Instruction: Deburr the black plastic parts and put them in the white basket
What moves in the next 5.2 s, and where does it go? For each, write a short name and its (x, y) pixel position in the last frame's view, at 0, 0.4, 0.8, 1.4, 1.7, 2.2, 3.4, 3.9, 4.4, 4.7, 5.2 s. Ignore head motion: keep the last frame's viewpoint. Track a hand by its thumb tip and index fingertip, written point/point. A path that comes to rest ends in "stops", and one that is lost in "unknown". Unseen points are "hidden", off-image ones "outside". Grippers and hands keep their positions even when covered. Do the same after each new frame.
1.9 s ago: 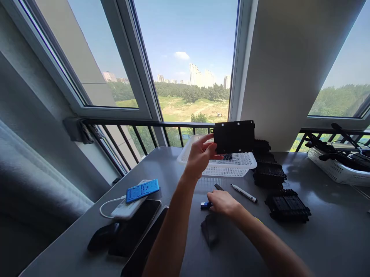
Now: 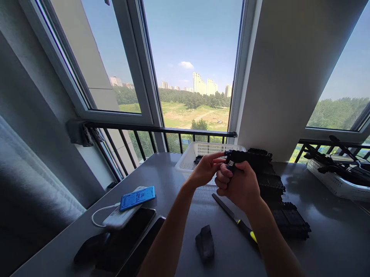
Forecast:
black plastic plate: (244, 157) (244, 156) (233, 153) (238, 154) (241, 155) (231, 145) (229, 161) (232, 158) stops
blue lighter: (230, 168) (233, 166) (241, 163) (237, 165) (228, 167) (256, 159) hidden (235, 169) stops
left hand: (229, 163)/(231, 157) (224, 163)/(225, 153) (215, 160)/(216, 147) (219, 160)/(221, 149) (225, 161)/(227, 154) (219, 155)/(216, 145) (224, 161)/(223, 153) (224, 162)/(224, 153) (226, 165)/(228, 158) stops
right hand: (234, 165)/(233, 175) (238, 162)/(237, 173) (246, 161)/(245, 171) (243, 162)/(242, 171) (234, 162)/(231, 173) (241, 154)/(248, 158) unknown

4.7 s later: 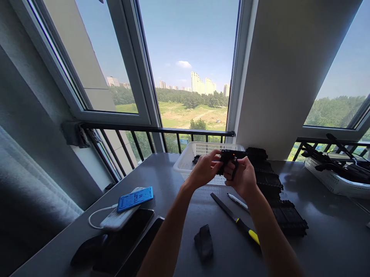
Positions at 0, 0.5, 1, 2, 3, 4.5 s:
blue lighter: (234, 169) (235, 169) (236, 168) (258, 157) (225, 173) (240, 164)
left hand: (223, 163)/(225, 157) (222, 163)/(224, 156) (220, 160)/(220, 152) (220, 159)/(217, 156) (224, 162)/(218, 160) (220, 161)/(215, 158)
right hand: (237, 161)/(235, 168) (237, 161)/(236, 167) (236, 155)/(234, 165) (243, 153)/(245, 155) (227, 163)/(226, 173) (242, 160)/(242, 168)

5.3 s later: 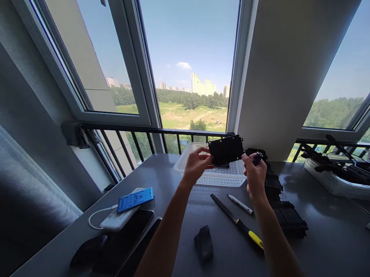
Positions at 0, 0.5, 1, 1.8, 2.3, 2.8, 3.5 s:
black plastic plate: (226, 150) (229, 168) (232, 168) (231, 158) (231, 158) (230, 158) (223, 152)
blue lighter: (257, 159) (254, 158) (257, 159) (234, 168) (235, 169) (236, 169) (247, 168)
left hand: (217, 157)/(211, 154) (224, 162)/(219, 154) (227, 168)/(225, 160) (221, 168)/(222, 162) (221, 169)/(223, 164) (219, 167)/(222, 162) (220, 159)/(217, 150)
right hand: (242, 155)/(249, 163) (239, 154)/(249, 161) (243, 154)/(250, 162) (237, 158)/(233, 167) (236, 162)/(235, 169) (238, 161)/(237, 168) (243, 155)/(245, 164)

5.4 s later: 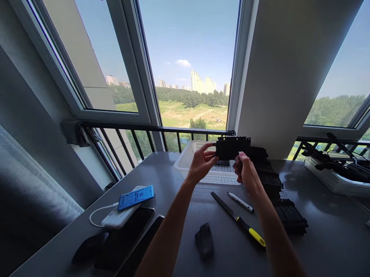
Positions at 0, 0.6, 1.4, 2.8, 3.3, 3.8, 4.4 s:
black plastic plate: (233, 148) (239, 150) (239, 151) (225, 145) (227, 152) (221, 146) (228, 165)
blue lighter: (240, 164) (228, 171) (230, 170) (245, 159) (252, 158) (235, 172) (208, 219)
left hand: (221, 158)/(217, 145) (224, 160)/(220, 147) (223, 160)/(221, 147) (213, 154)/(208, 143) (222, 157)/(214, 149) (214, 153)/(206, 148) (212, 169)/(218, 174)
right hand: (239, 154)/(238, 165) (230, 161)/(229, 170) (231, 159)/(230, 169) (247, 151)/(243, 159) (235, 154)/(242, 160) (231, 175)/(228, 177) (211, 209)/(209, 203)

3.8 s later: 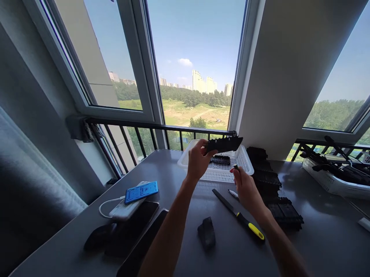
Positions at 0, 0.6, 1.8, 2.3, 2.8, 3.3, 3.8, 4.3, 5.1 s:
black plastic plate: (224, 145) (230, 162) (216, 187) (202, 178) (200, 178) (207, 183) (220, 192) stops
blue lighter: (236, 170) (210, 212) (218, 213) stops
file with yellow and black handle: (238, 215) (238, 215) (239, 216) (235, 203) (240, 192) (235, 193) (231, 198) stops
left hand: (218, 151)/(210, 147) (216, 166)/(221, 171) (212, 187)/(208, 183) (197, 181)/(193, 179) (195, 182)/(190, 182) (202, 183)/(198, 181) (214, 190)/(209, 188) stops
right hand: (233, 172)/(230, 175) (213, 204)/(210, 199) (236, 196)/(237, 204) (235, 205)/(236, 213) (240, 192)/(236, 198) (240, 192)/(233, 198) (229, 199)/(236, 199) (231, 197)/(238, 198) (230, 197)/(237, 202)

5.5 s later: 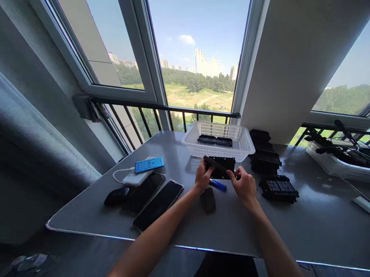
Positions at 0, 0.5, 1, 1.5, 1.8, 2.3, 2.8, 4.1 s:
file with yellow and black handle: (230, 172) (235, 169) (241, 167) (238, 168) (238, 168) (235, 170) (239, 168) (243, 168)
right hand: (230, 171)/(236, 177) (235, 168)/(241, 175) (240, 166)/(245, 175) (239, 166)/(244, 175) (237, 167)/(242, 176) (234, 169)/(240, 177) (238, 167)/(243, 176) (233, 169)/(234, 168)

